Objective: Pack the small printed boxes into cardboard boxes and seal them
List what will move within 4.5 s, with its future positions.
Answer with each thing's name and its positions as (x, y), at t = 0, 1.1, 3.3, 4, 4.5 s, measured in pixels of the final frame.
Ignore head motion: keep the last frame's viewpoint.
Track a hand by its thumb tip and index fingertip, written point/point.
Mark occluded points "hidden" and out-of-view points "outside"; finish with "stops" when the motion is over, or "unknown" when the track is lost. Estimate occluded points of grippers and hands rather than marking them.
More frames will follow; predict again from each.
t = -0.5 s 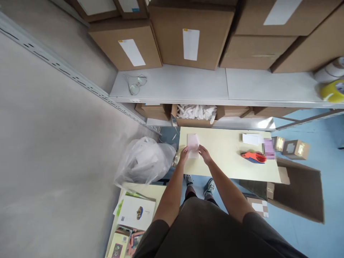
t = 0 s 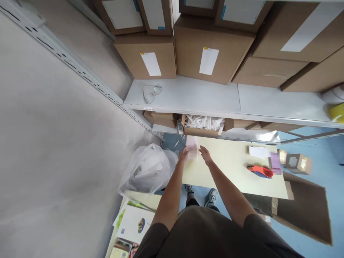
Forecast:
cardboard box with white labels: hidden hidden outside (207, 211) (227, 163)
left hand: (188, 151)/(188, 146) (203, 174)/(197, 166) outside (195, 248)/(182, 222) (205, 176)/(203, 160)
right hand: (198, 149)/(198, 146) (224, 166)/(219, 155) outside (239, 217)/(229, 200) (252, 183)/(249, 170)

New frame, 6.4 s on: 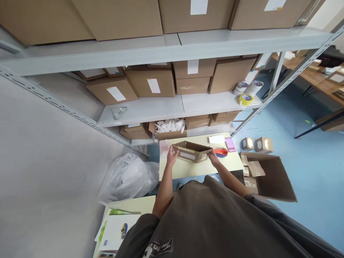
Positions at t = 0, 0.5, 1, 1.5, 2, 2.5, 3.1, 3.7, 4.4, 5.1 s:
orange and blue tape dispenser: (221, 153) (221, 153) (221, 153) (221, 153) (221, 153) (221, 153) (221, 153) (221, 153) (217, 151) (204, 155)
left hand: (179, 151)/(174, 145) (182, 157)/(177, 149) (185, 157)/(180, 149) (184, 155)/(182, 151) (184, 153)/(182, 145) (182, 149)/(178, 146) (181, 151)/(179, 148) (185, 151)/(182, 149) (189, 153)/(184, 152) unknown
right hand: (206, 154)/(203, 148) (204, 149)/(203, 147) (205, 148)/(204, 147) (201, 156)/(202, 148) (201, 154)/(204, 144) (200, 153)/(200, 147) (200, 157)/(201, 150) (206, 153)/(207, 145) (219, 156)/(218, 152) (205, 158)/(205, 152)

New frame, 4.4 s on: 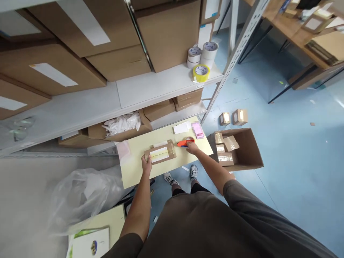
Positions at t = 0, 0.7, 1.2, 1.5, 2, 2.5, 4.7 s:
cardboard box with white labels: (160, 153) (158, 155) (157, 157) (156, 160) (158, 160) (159, 158) (160, 156)
orange and blue tape dispenser: (185, 143) (163, 155) (161, 156) (161, 155) (159, 157) (159, 156) (156, 155)
right hand: (186, 148)/(185, 144) (162, 162)/(164, 152) (158, 163)/(163, 156) (158, 163)/(163, 157) (155, 164)/(163, 157) (155, 162)/(163, 156) (153, 161)/(160, 153)

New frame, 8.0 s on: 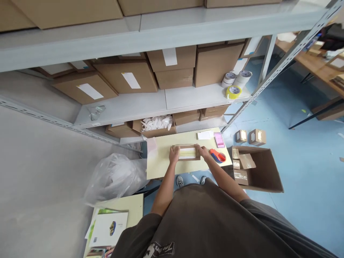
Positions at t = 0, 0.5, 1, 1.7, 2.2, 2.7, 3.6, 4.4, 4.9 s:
left hand: (180, 149)/(173, 145) (179, 159)/(176, 153) (178, 159)/(175, 153) (181, 158)/(177, 148) (181, 160)/(178, 157) (180, 160)/(177, 158) (180, 159)/(179, 158) (165, 152)/(165, 147) (150, 150)/(148, 146)
right hand: (199, 147)/(199, 149) (193, 155)/(195, 148) (196, 155)/(195, 147) (186, 153)/(182, 145) (191, 148)/(193, 141) (191, 152)/(191, 139) (192, 150)/(191, 139) (177, 146)/(175, 138) (158, 148)/(158, 141)

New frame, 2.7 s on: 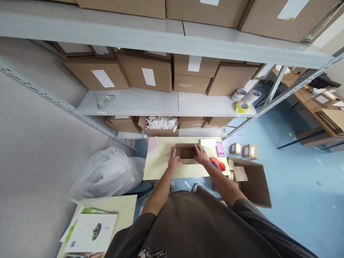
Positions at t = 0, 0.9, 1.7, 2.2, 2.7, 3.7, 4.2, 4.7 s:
small pink wrapped box: (153, 144) (153, 144) (153, 144) (154, 146) (146, 149) (188, 151) (188, 154) (188, 154)
left hand: (182, 164)/(180, 161) (183, 162)/(182, 161) (168, 153)/(169, 148) (151, 149)/(148, 144) unknown
right hand: (194, 157)/(195, 144) (195, 155)/(194, 144) (182, 149)/(181, 140) (160, 148)/(161, 142) (148, 152)/(150, 144) (196, 146)/(193, 140) (207, 155)/(208, 149) (197, 162)/(196, 156)

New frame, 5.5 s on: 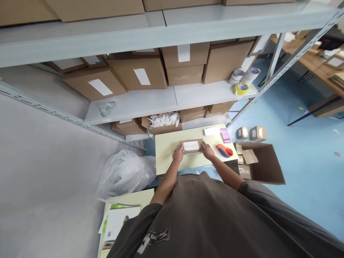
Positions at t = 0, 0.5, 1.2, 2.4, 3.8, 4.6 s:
orange and blue tape dispenser: (224, 150) (224, 150) (223, 149) (197, 143) (197, 144) (205, 143)
left hand: (185, 151)/(183, 144) (186, 149)/(182, 141) (186, 149)/(180, 141) (188, 151)/(182, 141) (188, 140)/(189, 143) (179, 141)/(181, 142)

